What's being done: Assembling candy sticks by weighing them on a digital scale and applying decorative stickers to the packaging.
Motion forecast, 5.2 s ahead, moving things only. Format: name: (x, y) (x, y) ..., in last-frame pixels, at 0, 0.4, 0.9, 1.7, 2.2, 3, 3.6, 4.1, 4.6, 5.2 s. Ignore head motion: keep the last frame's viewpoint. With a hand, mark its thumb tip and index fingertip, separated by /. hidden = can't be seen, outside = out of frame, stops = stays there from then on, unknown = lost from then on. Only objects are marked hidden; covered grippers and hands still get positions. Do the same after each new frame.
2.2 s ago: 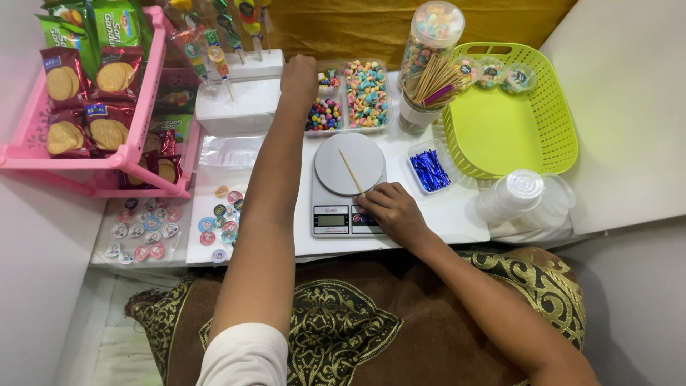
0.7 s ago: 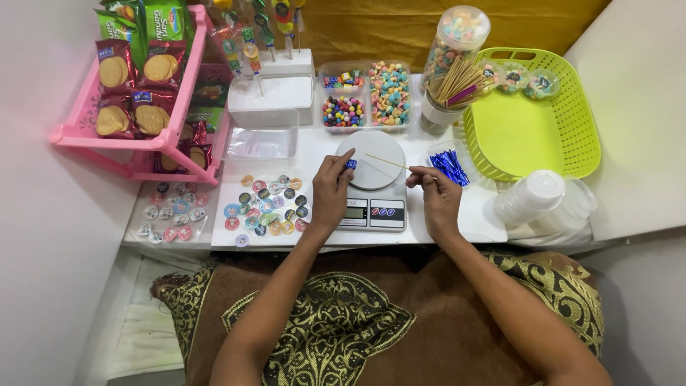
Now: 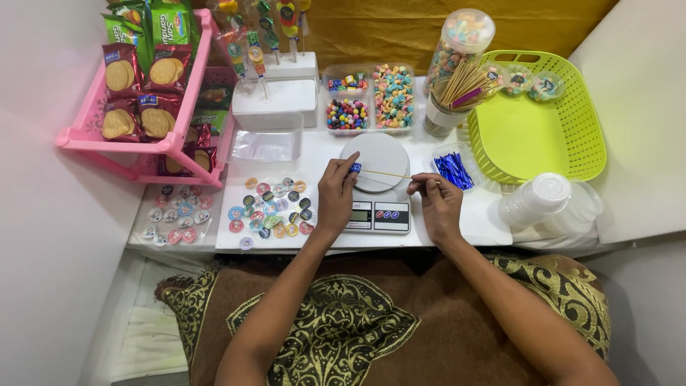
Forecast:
wooden skewer: (388, 175) (389, 173) (389, 174) (391, 178) (391, 181) stops
blue cube bead: (355, 167) (355, 167) (355, 167) (368, 173) (377, 180) (386, 185) (391, 191) (397, 189) stops
left hand: (353, 170)/(358, 151) (353, 170)/(358, 151) (353, 169)/(359, 150) (367, 175)/(374, 161) (378, 183)/(382, 169) (384, 188)/(392, 173) (391, 197)/(398, 180) (371, 175)/(374, 177) (372, 177)/(376, 180) (363, 165)/(363, 157)
right hand: (431, 178)/(414, 178) (432, 178)/(415, 177) (432, 177)/(415, 177) (426, 177)/(409, 177) (418, 180)/(401, 180) (403, 185)/(401, 176) (398, 198)/(397, 198) (402, 193)/(396, 188) (401, 195)/(396, 192) (401, 195)/(396, 194)

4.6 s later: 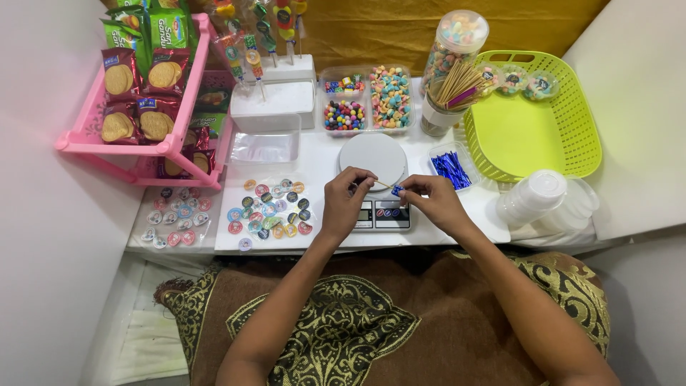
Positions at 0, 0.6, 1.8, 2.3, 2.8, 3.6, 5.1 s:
left hand: (371, 177)/(376, 180) (362, 165)/(362, 158) (345, 78)/(353, 75) (340, 80)/(345, 80) (339, 74)/(344, 72) (364, 182)/(375, 167) (365, 186)/(374, 177)

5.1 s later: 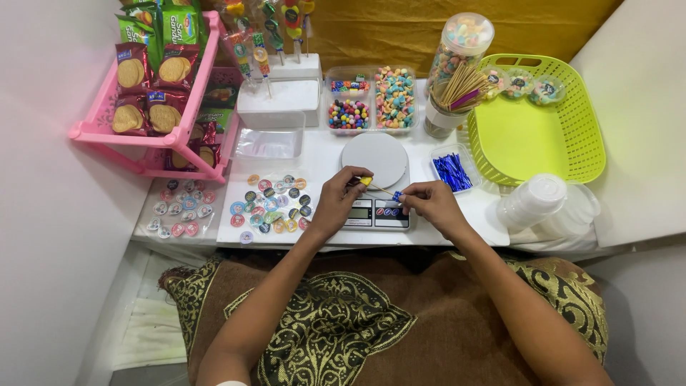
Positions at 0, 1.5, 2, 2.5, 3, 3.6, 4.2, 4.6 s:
wooden skewer: (389, 193) (387, 199) (390, 205) (390, 202) (398, 199) stops
blue cube bead: (397, 196) (391, 200) (393, 206) (396, 206) (402, 204) stops
yellow cube bead: (366, 181) (382, 197) (386, 202) (388, 200) (396, 198) stops
left hand: (362, 184)/(372, 175) (382, 204)/(387, 190) (386, 208)/(390, 194) (384, 198)/(382, 176) (375, 106)/(377, 99) (354, 87)/(363, 77) stops

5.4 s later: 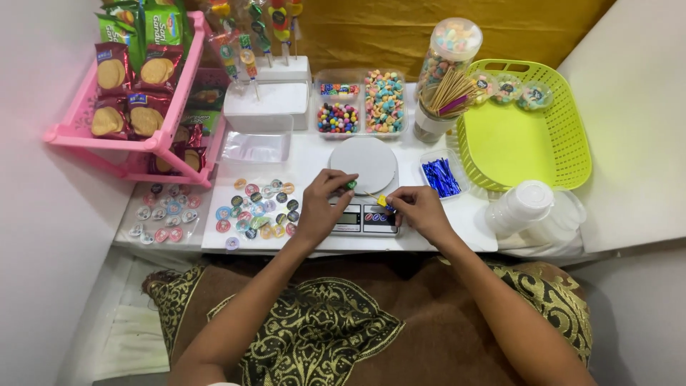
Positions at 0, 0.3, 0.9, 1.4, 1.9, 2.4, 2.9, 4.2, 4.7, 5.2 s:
green cube bead: (350, 184) (352, 192) (352, 195) (353, 194) (357, 198) (366, 203) (365, 203) (376, 194) stops
left hand: (352, 190)/(357, 175) (349, 196)/(359, 183) (351, 197)/(361, 186) (352, 196)/(360, 186) (356, 198)/(364, 190) (365, 208)/(371, 196) (365, 206)/(369, 194) (363, 202)/(363, 184) (353, 142)/(353, 133) (340, 90)/(350, 82)

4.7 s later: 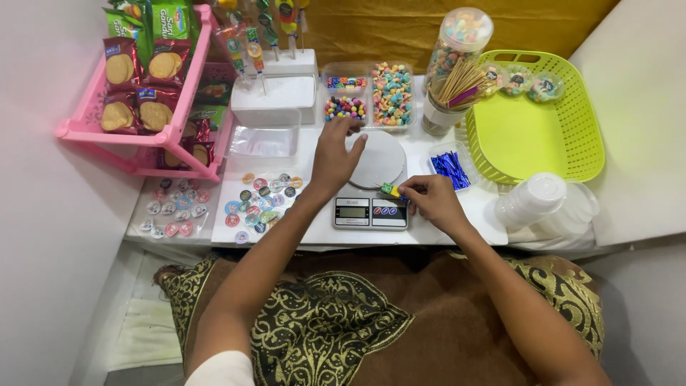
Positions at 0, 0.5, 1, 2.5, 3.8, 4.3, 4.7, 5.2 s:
wooden skewer: (396, 192) (397, 192) (396, 193) (404, 191) (402, 193) (404, 188) (401, 183) (398, 178)
blue cube bead: (403, 197) (405, 197) (403, 199) (412, 197) (408, 196) (410, 189) (406, 183) (403, 177)
yellow cube bead: (396, 192) (397, 192) (395, 193) (404, 191) (401, 192) (400, 186) (397, 182) (394, 177)
left hand: (363, 136)/(363, 127) (350, 83)/(361, 75) (360, 84)/(365, 85) (376, 180)/(378, 170) (383, 190)/(386, 178) (383, 189)/(385, 173) (382, 186)/(382, 172) (383, 183)/(385, 169)
right hand: (404, 191)/(400, 192) (404, 191)/(400, 194) (402, 193)/(398, 195) (412, 190)/(406, 190) (410, 193)/(405, 193) (404, 196)/(404, 181) (402, 188)/(400, 178) (398, 182)/(397, 171)

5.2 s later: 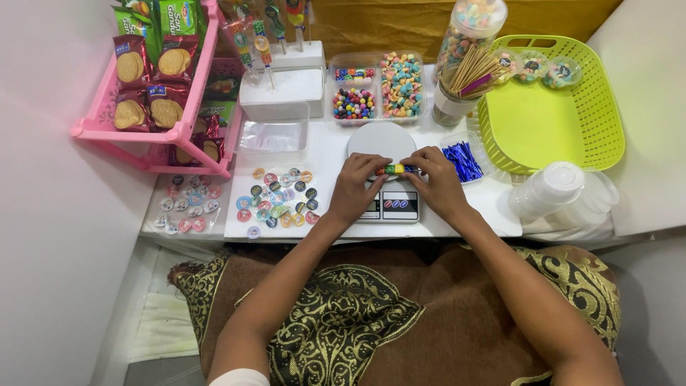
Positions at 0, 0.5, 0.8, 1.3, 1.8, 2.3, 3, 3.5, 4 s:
right hand: (403, 174)/(402, 163) (411, 175)/(407, 166) (410, 174)/(405, 166) (409, 174)/(403, 167) (411, 174)/(404, 168) (422, 170)/(418, 169) stops

